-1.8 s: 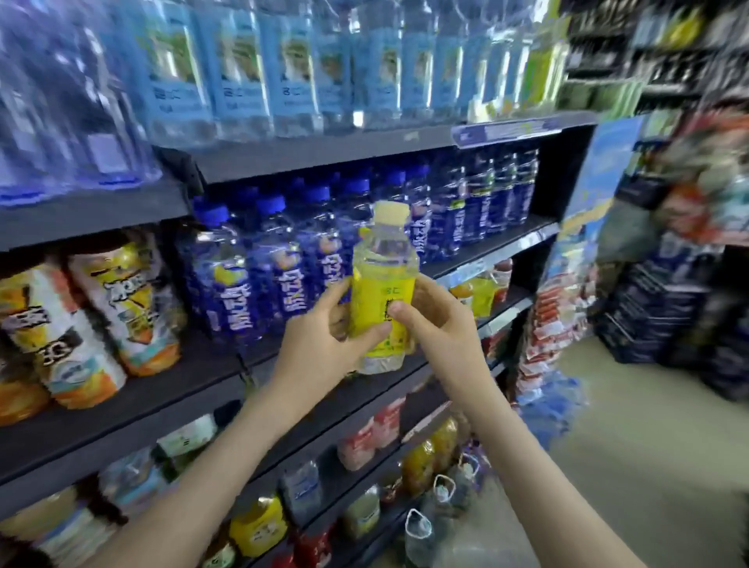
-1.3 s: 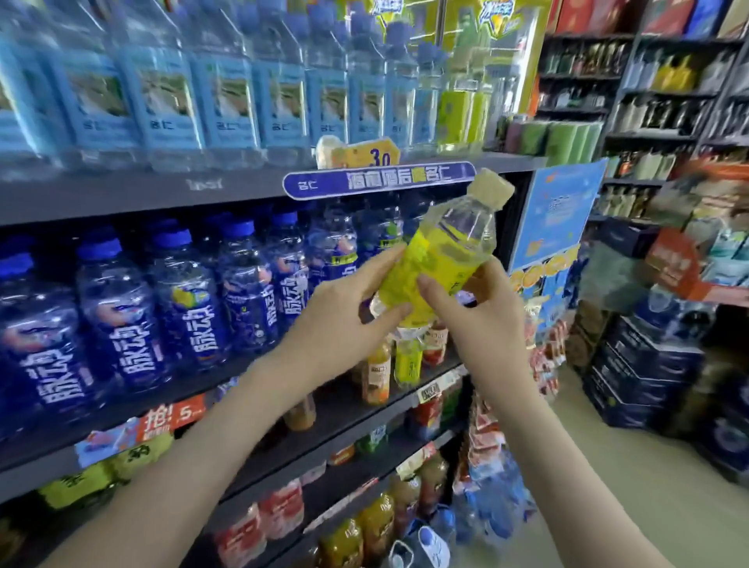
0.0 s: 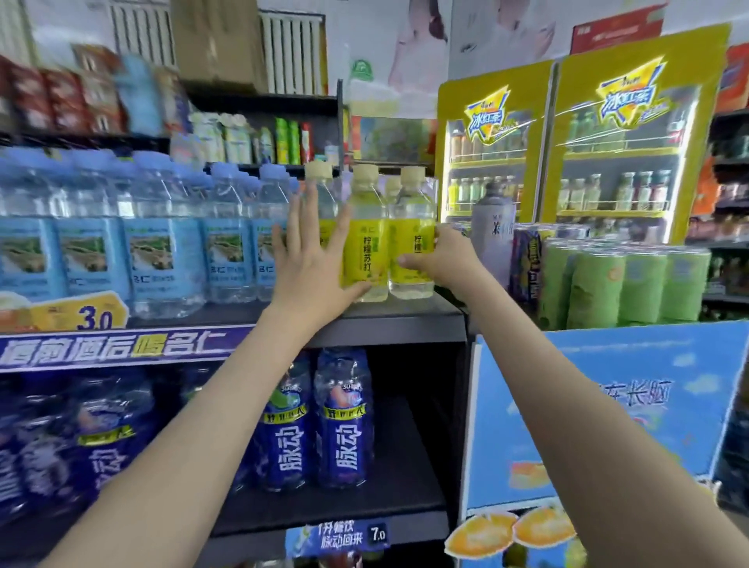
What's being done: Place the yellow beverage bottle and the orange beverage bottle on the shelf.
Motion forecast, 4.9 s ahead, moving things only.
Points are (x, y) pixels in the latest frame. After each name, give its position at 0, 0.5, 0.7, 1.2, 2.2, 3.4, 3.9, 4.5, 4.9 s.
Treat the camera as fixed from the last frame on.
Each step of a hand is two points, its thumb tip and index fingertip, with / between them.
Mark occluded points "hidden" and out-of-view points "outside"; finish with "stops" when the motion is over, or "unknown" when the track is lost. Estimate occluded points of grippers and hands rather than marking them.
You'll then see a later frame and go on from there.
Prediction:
clear lemon soda bottle with yellow label: (411, 238) (404, 235) (404, 237) (354, 258) hidden hidden hidden hidden hidden
left hand: (375, 279)/(346, 195) (373, 281)/(345, 198) (355, 276)/(342, 215) (170, 456)/(188, 416) outside unknown
right hand: (392, 256)/(424, 234) (384, 258)/(409, 242) (398, 260)/(416, 241) (199, 432)/(201, 401) outside outside outside outside outside

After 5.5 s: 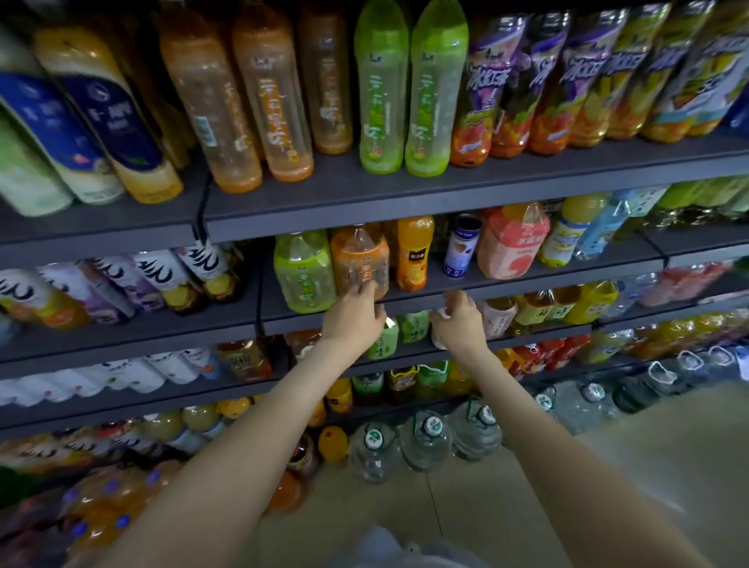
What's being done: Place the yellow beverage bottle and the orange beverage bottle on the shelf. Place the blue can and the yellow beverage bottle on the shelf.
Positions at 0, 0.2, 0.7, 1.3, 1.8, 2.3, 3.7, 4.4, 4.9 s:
orange juice bottle with yellow cap: (413, 252) (413, 252) (419, 251) (255, 273) outside outside outside stops
left hand: (382, 301)/(374, 280) (398, 289)/(392, 272) (362, 311)/(354, 300) (206, 346)/(204, 317) outside outside outside (323, 346)/(326, 319) (423, 283)/(415, 267)
right hand: (437, 312)/(447, 299) (435, 287)/(451, 271) (409, 284)/(428, 269) (229, 337)/(244, 311) outside outside outside (397, 377)/(411, 360) (449, 278)/(467, 262)

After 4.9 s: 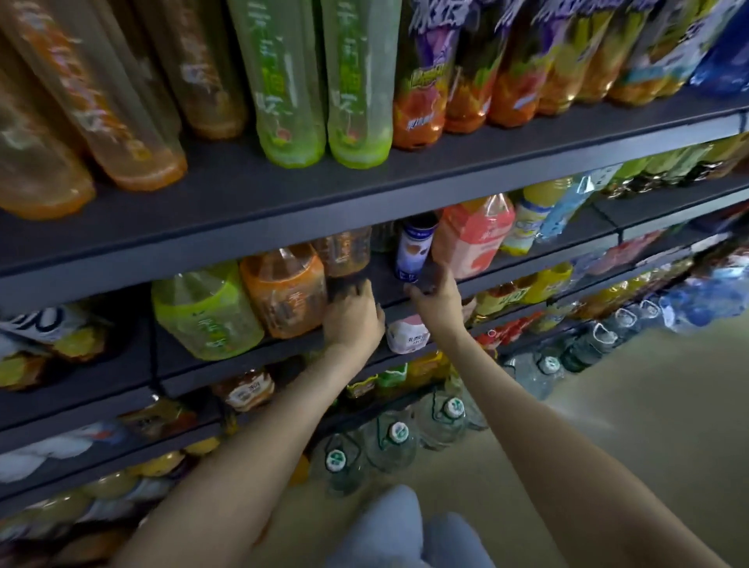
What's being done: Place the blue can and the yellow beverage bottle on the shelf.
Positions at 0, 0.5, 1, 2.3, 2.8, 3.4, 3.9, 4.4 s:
blue almond drink can: (413, 247) (419, 278) (137, 433) hidden hidden hidden hidden hidden
left hand: (375, 301)/(362, 279) (401, 329)/(374, 300) (208, 466)/(139, 416) unknown
right hand: (406, 288)/(426, 266) (398, 308)/(410, 283) (146, 477)/(152, 396) unknown

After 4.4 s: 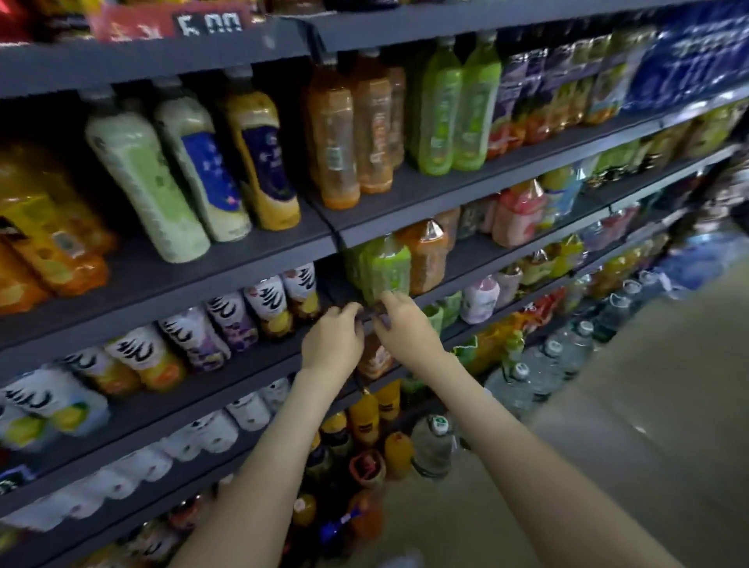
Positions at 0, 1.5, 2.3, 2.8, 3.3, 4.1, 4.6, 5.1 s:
yellow drink bottle with white cap and blue-white label: (552, 193) (553, 191) (613, 257) (417, 362) outside outside outside outside
left hand: (358, 316)/(359, 301) (563, 200)/(538, 198) (609, 274)/(582, 267) (423, 390)/(377, 371) (10, 482)/outside outside outside outside
right hand: (378, 310)/(374, 296) (568, 207)/(562, 200) (602, 272)/(593, 259) (427, 404)/(402, 375) (16, 493)/outside outside outside outside

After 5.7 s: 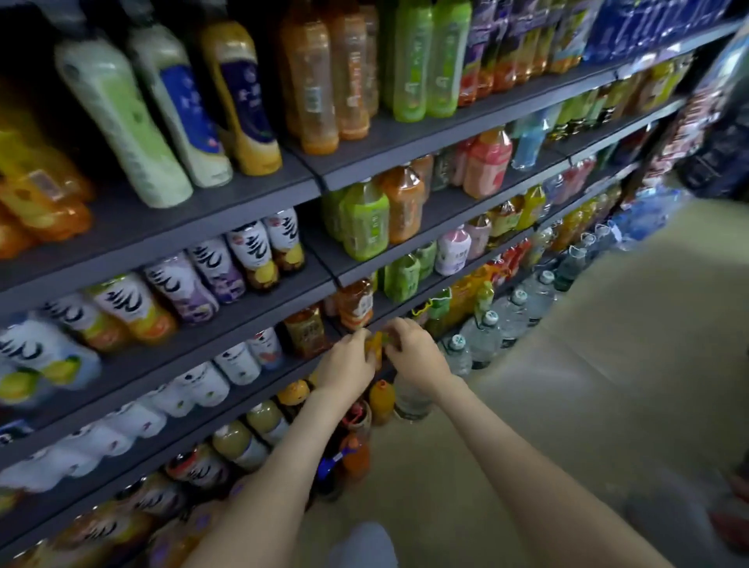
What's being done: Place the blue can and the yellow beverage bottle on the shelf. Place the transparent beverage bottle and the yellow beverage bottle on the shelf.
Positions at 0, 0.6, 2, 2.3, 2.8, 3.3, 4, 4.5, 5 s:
transparent water bottle with light blue cap and label: (530, 138) (530, 138) (598, 114) (665, 69) outside outside outside outside hidden
left hand: (371, 344)/(370, 332) (516, 220)/(509, 219) (599, 126)/(583, 111) (659, 86)/(642, 64) outside outside outside (695, 2)/outside (659, 93)/(645, 86)
right hand: (388, 340)/(383, 329) (552, 223)/(552, 215) (598, 128)/(587, 111) (662, 85)/(654, 68) outside outside outside (700, 3)/outside (661, 85)/(654, 78)

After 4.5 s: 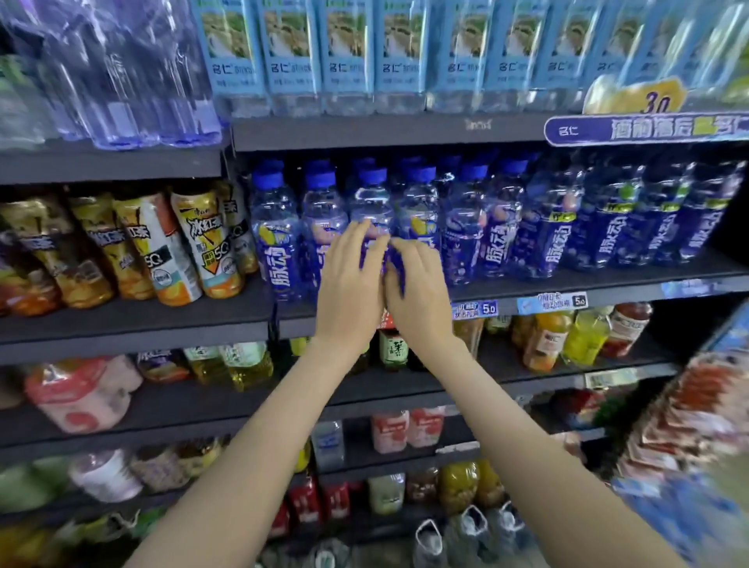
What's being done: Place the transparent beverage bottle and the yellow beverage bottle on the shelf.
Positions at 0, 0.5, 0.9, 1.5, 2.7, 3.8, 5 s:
clear lemon soda bottle with yellow label: (586, 336) (586, 336) (586, 336) (589, 330) outside outside hidden
red juice bottle with white cap and label: (625, 329) (625, 329) (625, 329) (625, 329) (625, 329) (625, 329) (655, 354)
left hand: (374, 263)/(377, 236) (375, 386)/(372, 361) (460, 387)/(459, 369) (559, 369)/(544, 352) outside outside (673, 386)/(630, 359)
right hand: (393, 265)/(390, 242) (391, 372)/(392, 353) (509, 374)/(519, 368) (573, 338)/(596, 337) outside outside (668, 376)/(653, 347)

